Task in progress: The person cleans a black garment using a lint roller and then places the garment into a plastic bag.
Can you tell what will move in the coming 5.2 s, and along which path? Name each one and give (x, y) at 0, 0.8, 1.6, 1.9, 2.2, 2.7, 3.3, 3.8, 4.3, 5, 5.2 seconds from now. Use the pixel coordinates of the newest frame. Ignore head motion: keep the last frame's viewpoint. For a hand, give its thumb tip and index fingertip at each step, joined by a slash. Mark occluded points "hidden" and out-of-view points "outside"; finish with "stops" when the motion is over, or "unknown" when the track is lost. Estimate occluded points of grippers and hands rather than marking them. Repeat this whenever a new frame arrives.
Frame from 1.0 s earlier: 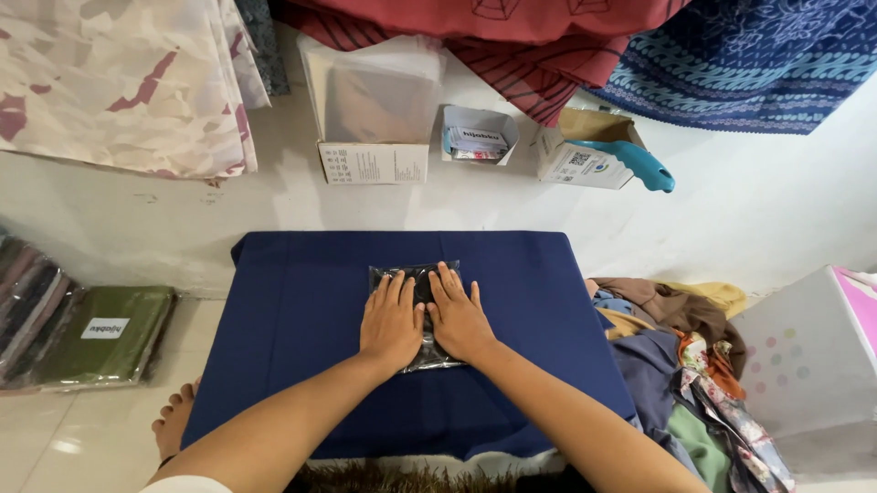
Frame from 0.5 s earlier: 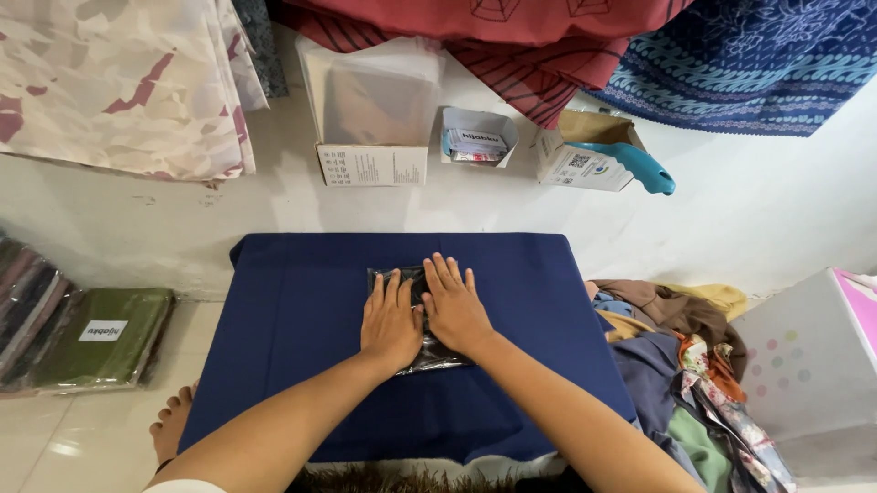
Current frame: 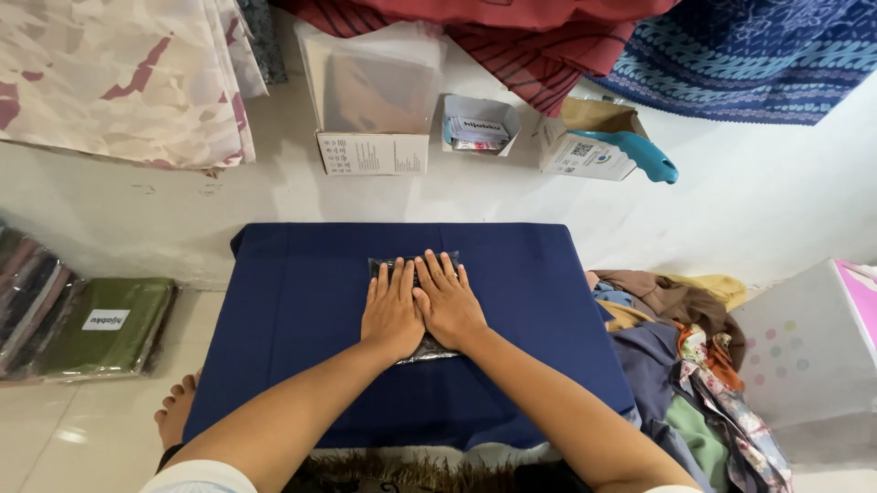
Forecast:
black garment in clear plastic bag: (417, 308) (417, 308) (417, 308) (417, 308) (417, 308) (416, 300) (425, 294) (423, 338) (426, 330) stops
left hand: (413, 298)/(409, 265) (414, 297)/(408, 268) (402, 302)/(405, 267) (416, 387)/(410, 347) (413, 366)/(404, 342) (407, 348)/(399, 339) (390, 269)/(377, 253) (375, 298)/(356, 291) (420, 320)/(412, 287) stops
right hand: (417, 291)/(418, 261) (414, 291)/(416, 266) (413, 292)/(417, 265) (417, 295)/(418, 264) (426, 308)/(422, 272) (474, 343)/(461, 324) (469, 261)/(471, 268) (453, 289)/(463, 286) (434, 316)/(433, 277) stops

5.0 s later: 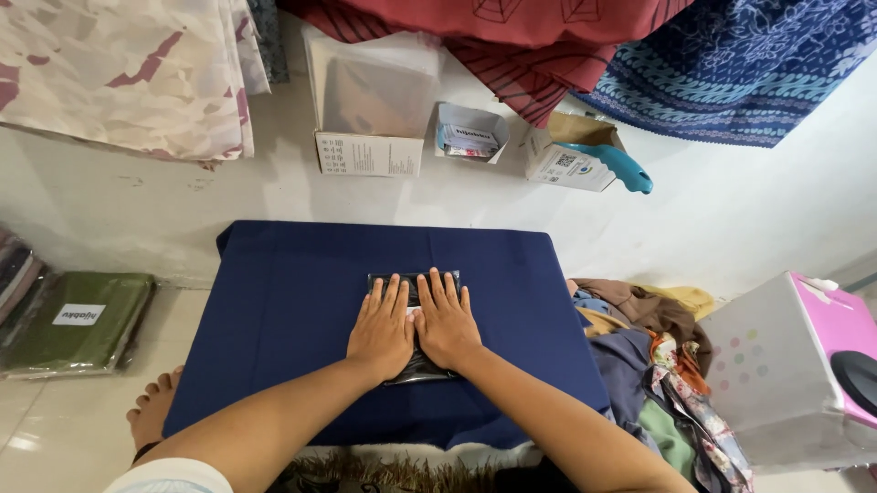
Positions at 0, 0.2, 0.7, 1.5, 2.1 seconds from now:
black garment in clear plastic bag: (417, 326) (417, 326) (417, 326) (425, 332) (396, 337)
left hand: (407, 316)/(403, 285) (407, 316)/(403, 285) (406, 316)/(402, 285) (412, 317)/(399, 273) (376, 312)/(369, 293)
right hand: (420, 313)/(422, 279) (419, 312)/(422, 279) (418, 313)/(422, 280) (487, 297)/(479, 274) (484, 300)/(476, 281)

